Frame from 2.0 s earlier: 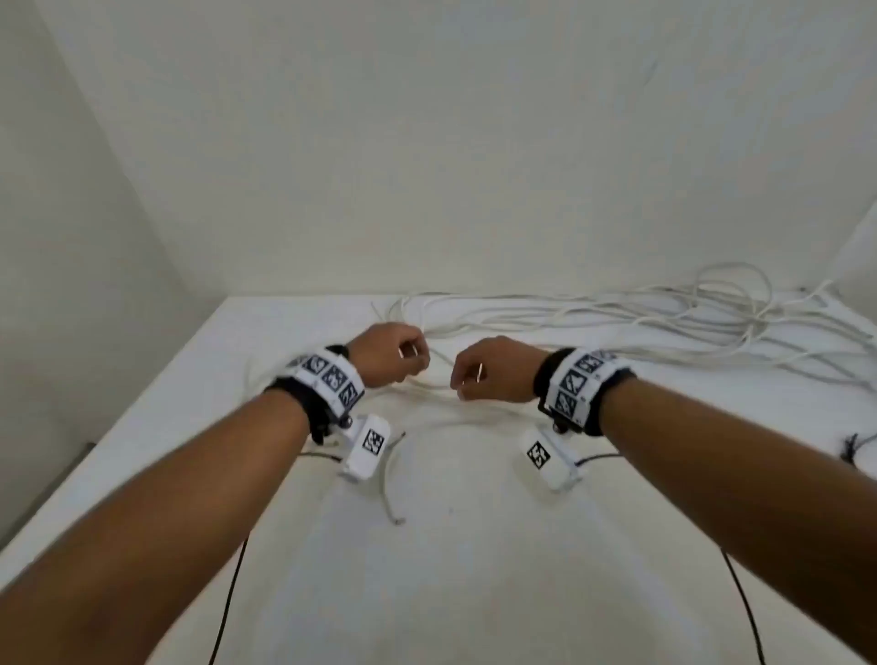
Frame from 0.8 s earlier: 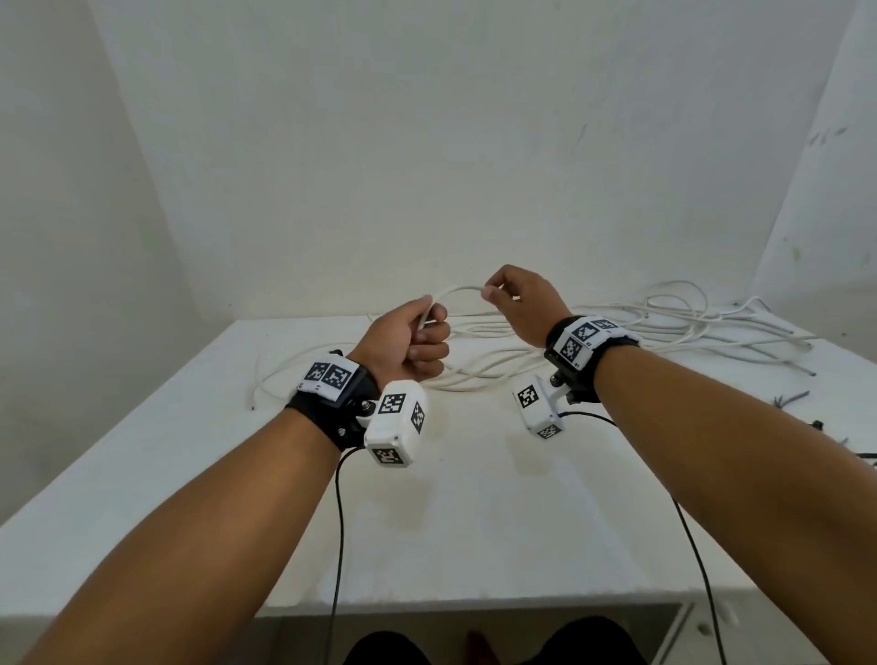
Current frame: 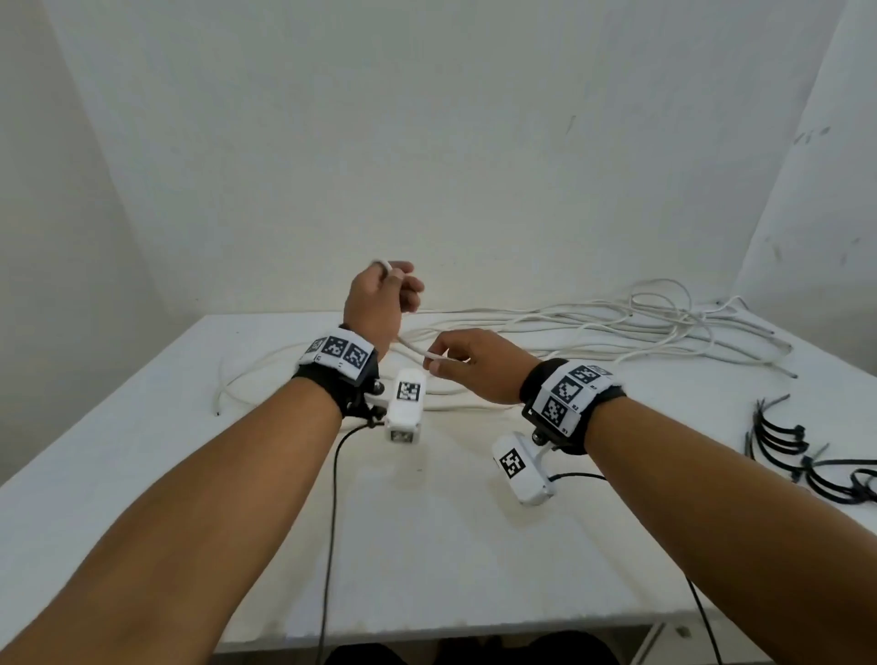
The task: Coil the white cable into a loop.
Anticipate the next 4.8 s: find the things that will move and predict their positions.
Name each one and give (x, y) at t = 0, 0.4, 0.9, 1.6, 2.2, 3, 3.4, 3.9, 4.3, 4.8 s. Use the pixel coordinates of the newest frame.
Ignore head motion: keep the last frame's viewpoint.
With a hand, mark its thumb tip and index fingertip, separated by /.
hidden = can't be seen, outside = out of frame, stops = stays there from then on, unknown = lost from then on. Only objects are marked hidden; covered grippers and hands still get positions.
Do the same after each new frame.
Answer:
white cable: (411, 347) (445, 351) (461, 315) (424, 350) (443, 349) (424, 359) (425, 395) (446, 372) (453, 353) (418, 357)
left hand: (390, 275)/(408, 274) (428, 347)/(432, 372) (449, 309)/(440, 351) (418, 297)/(429, 298) (441, 343)/(438, 365) (411, 319)/(421, 330) (422, 332)/(428, 352) (451, 349)/(445, 382) (438, 326)/(443, 352) (404, 318)/(417, 310)
right hand: (430, 363)/(433, 369) (454, 354)/(468, 356) (473, 299)/(483, 306) (430, 364)/(436, 398) (449, 346)/(455, 339) (441, 383)/(465, 403) (437, 413)/(427, 416) (456, 364)/(463, 359) (465, 336)/(486, 373) (433, 396)/(451, 412)

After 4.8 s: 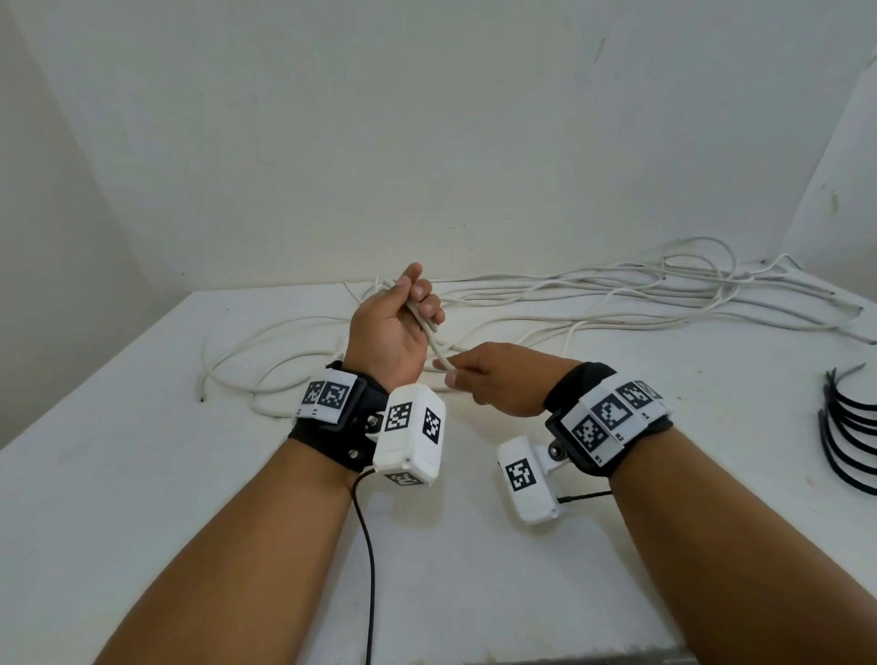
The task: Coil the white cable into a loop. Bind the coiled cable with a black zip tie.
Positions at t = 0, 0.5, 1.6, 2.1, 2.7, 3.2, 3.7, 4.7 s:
white cable: (426, 329) (443, 371) (445, 318) (451, 331) (462, 358) (462, 374) (530, 369) (649, 384)
left hand: (407, 283)/(423, 272) (444, 357)/(437, 365) (421, 279)/(417, 322) (436, 277)/(426, 330) (458, 305)/(462, 323) (456, 329)/(484, 341) (555, 303)/(540, 335) (651, 333)/(650, 347)
right hand: (445, 375)/(466, 393) (439, 385)/(438, 386) (453, 320)/(443, 316) (463, 319)/(460, 339) (469, 334)/(486, 354) (475, 351)/(493, 368) (538, 332)/(545, 358) (814, 428)/(826, 421)

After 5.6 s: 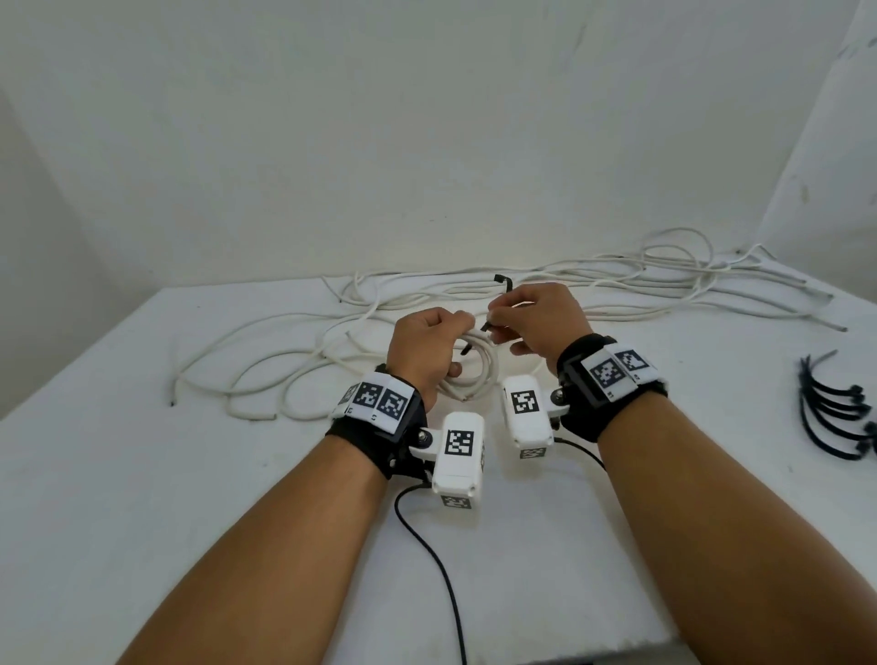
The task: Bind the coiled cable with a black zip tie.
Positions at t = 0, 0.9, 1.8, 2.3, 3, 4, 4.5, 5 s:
white cable: (471, 366) (462, 362) (470, 375) (467, 381) (463, 374) (488, 383) (480, 383) (422, 390)
black zip tie: (493, 313) (461, 354) (480, 316) (474, 344) (476, 331) (503, 325) (494, 328) (446, 318)
left hand: (470, 318)/(462, 332) (463, 309)/(460, 316) (477, 314)/(471, 322) (474, 329)/(467, 338) (474, 318)/(478, 330) (485, 315)/(500, 341) (492, 316)/(492, 342) (436, 316)/(438, 344)
right hand: (491, 317)/(489, 316) (484, 331)/(471, 316) (486, 301)/(478, 301) (478, 331)/(471, 316) (480, 317)/(483, 304) (513, 273)/(511, 298) (498, 277)/(493, 304) (436, 288)/(436, 318)

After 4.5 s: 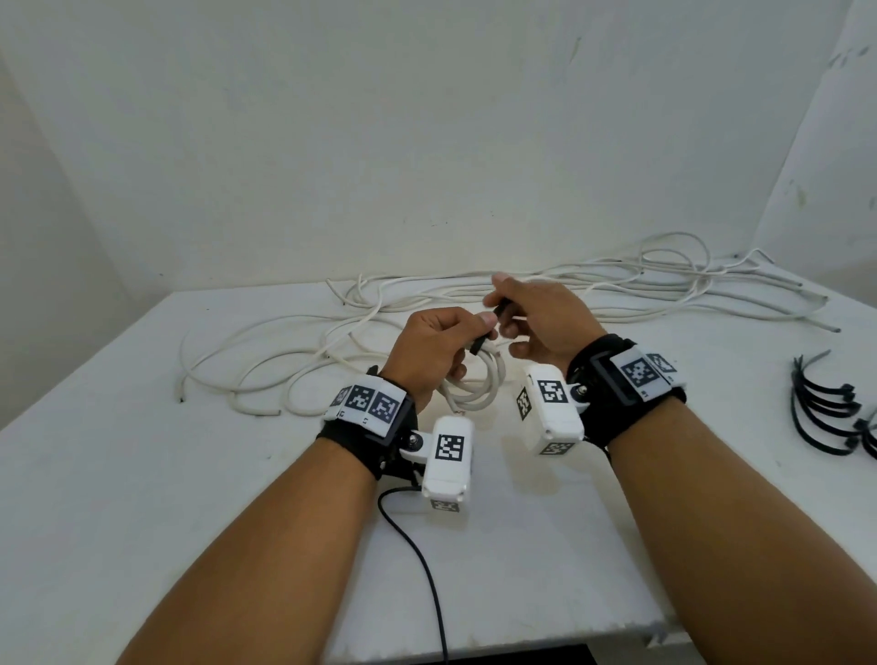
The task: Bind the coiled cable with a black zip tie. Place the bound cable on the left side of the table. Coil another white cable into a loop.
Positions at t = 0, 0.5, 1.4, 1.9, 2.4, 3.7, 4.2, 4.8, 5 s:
white cable: (476, 378) (419, 385) (217, 314) (213, 303) (207, 325) (196, 328) stops
black zip tie: (489, 326) (443, 318) (220, 282) (215, 282) (229, 298) stops
white cable: hidden hidden hidden hidden hidden (411, 269) (444, 275) (412, 355) (402, 353)
left hand: (487, 315)/(488, 340) (434, 315)/(435, 342) (231, 327)/(210, 305) (205, 315)/(199, 298) (217, 309)/(217, 313) (393, 278)/(393, 298) (425, 300)/(436, 322) (395, 284)/(399, 309) (389, 299)/(408, 291)
right hand: (494, 279)/(489, 304) (434, 289)/(434, 317) (326, 493)/(383, 376) (337, 495)/(385, 376) (332, 495)/(384, 376) (406, 278)/(408, 259) (469, 255)/(484, 261) (415, 355)/(442, 370) (403, 365)/(416, 384)

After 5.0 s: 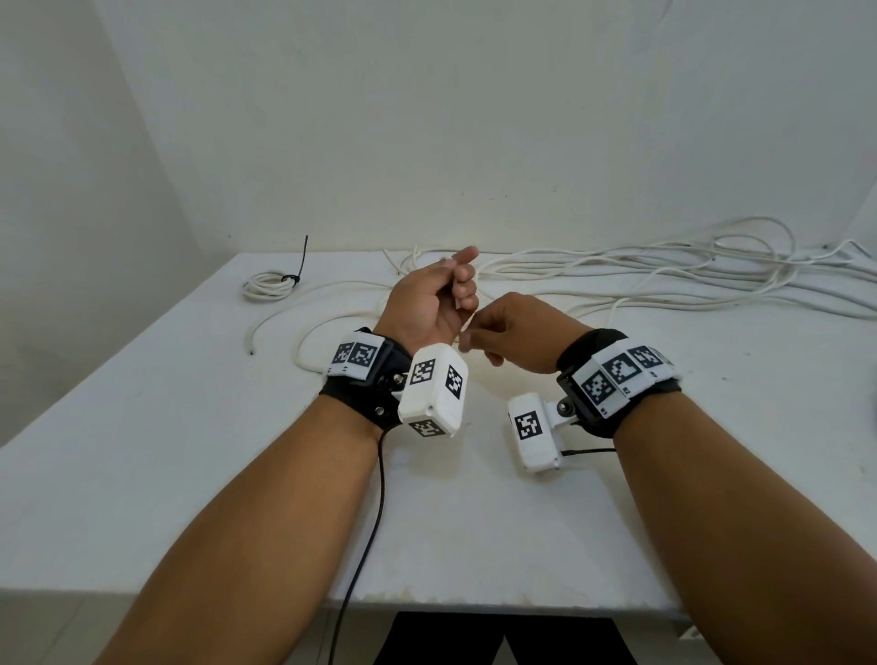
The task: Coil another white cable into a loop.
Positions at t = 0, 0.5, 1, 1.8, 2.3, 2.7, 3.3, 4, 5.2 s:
white cable: (463, 324) (499, 318) (508, 274) (457, 312) (502, 315) (494, 292) (484, 258) (484, 322) (457, 348)
left hand: (454, 269)/(474, 261) (473, 323)/(485, 346) (496, 274)/(510, 295) (446, 256)/(461, 254) (483, 308)/(482, 339) (494, 268)/(488, 311) (464, 232)/(476, 258) (470, 312)/(471, 336) (453, 272)/(461, 289)
right hand: (463, 335)/(474, 355) (484, 333)/(504, 326) (529, 264)/(519, 296) (469, 349)/(490, 370) (489, 330)/(506, 326) (515, 272)/(511, 279) (503, 275)/(507, 309) (477, 336)/(495, 330) (474, 368)/(456, 365)

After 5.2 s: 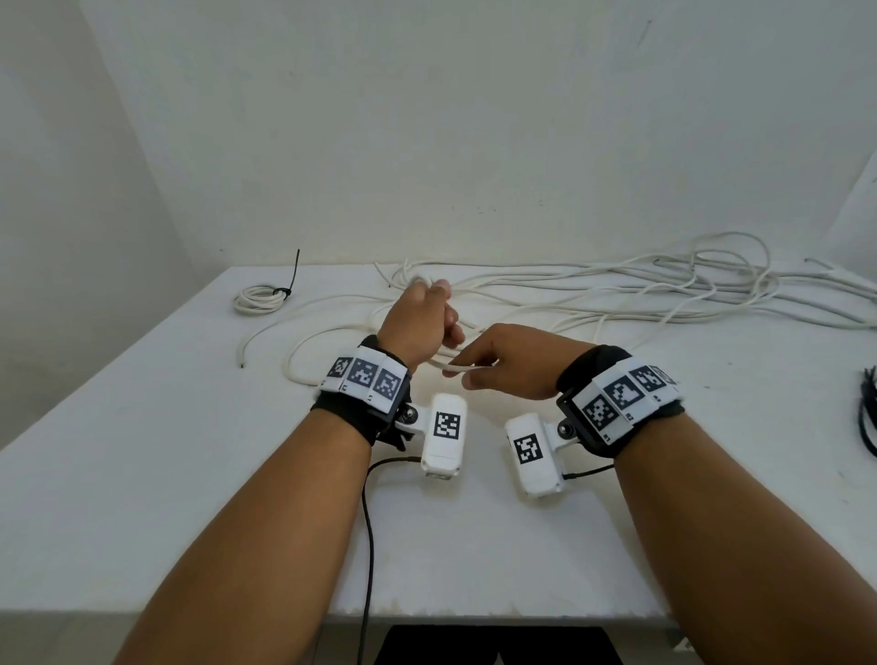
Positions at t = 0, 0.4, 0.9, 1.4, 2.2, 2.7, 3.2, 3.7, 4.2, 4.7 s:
white cable: (445, 359) (464, 345) (463, 280) (436, 298) (475, 324) (455, 280) (417, 279) (469, 331) (463, 303) (466, 309)
left hand: (441, 285)/(449, 301) (477, 313)/(474, 352) (450, 252)/(485, 281) (436, 268)/(449, 270) (486, 287)/(491, 345) (443, 242)/(471, 256) (430, 274)/(435, 274) (487, 297)/(484, 354) (438, 249)/(455, 299) (442, 258)/(458, 306)
right hand: (462, 378)/(445, 376) (478, 329)/(490, 325) (502, 286)/(491, 311) (465, 368)/(450, 360) (482, 317)/(499, 311) (490, 287)/(484, 321) (461, 366)/(448, 365) (486, 314)/(495, 310) (478, 287)/(469, 273) (472, 302)/(472, 319)

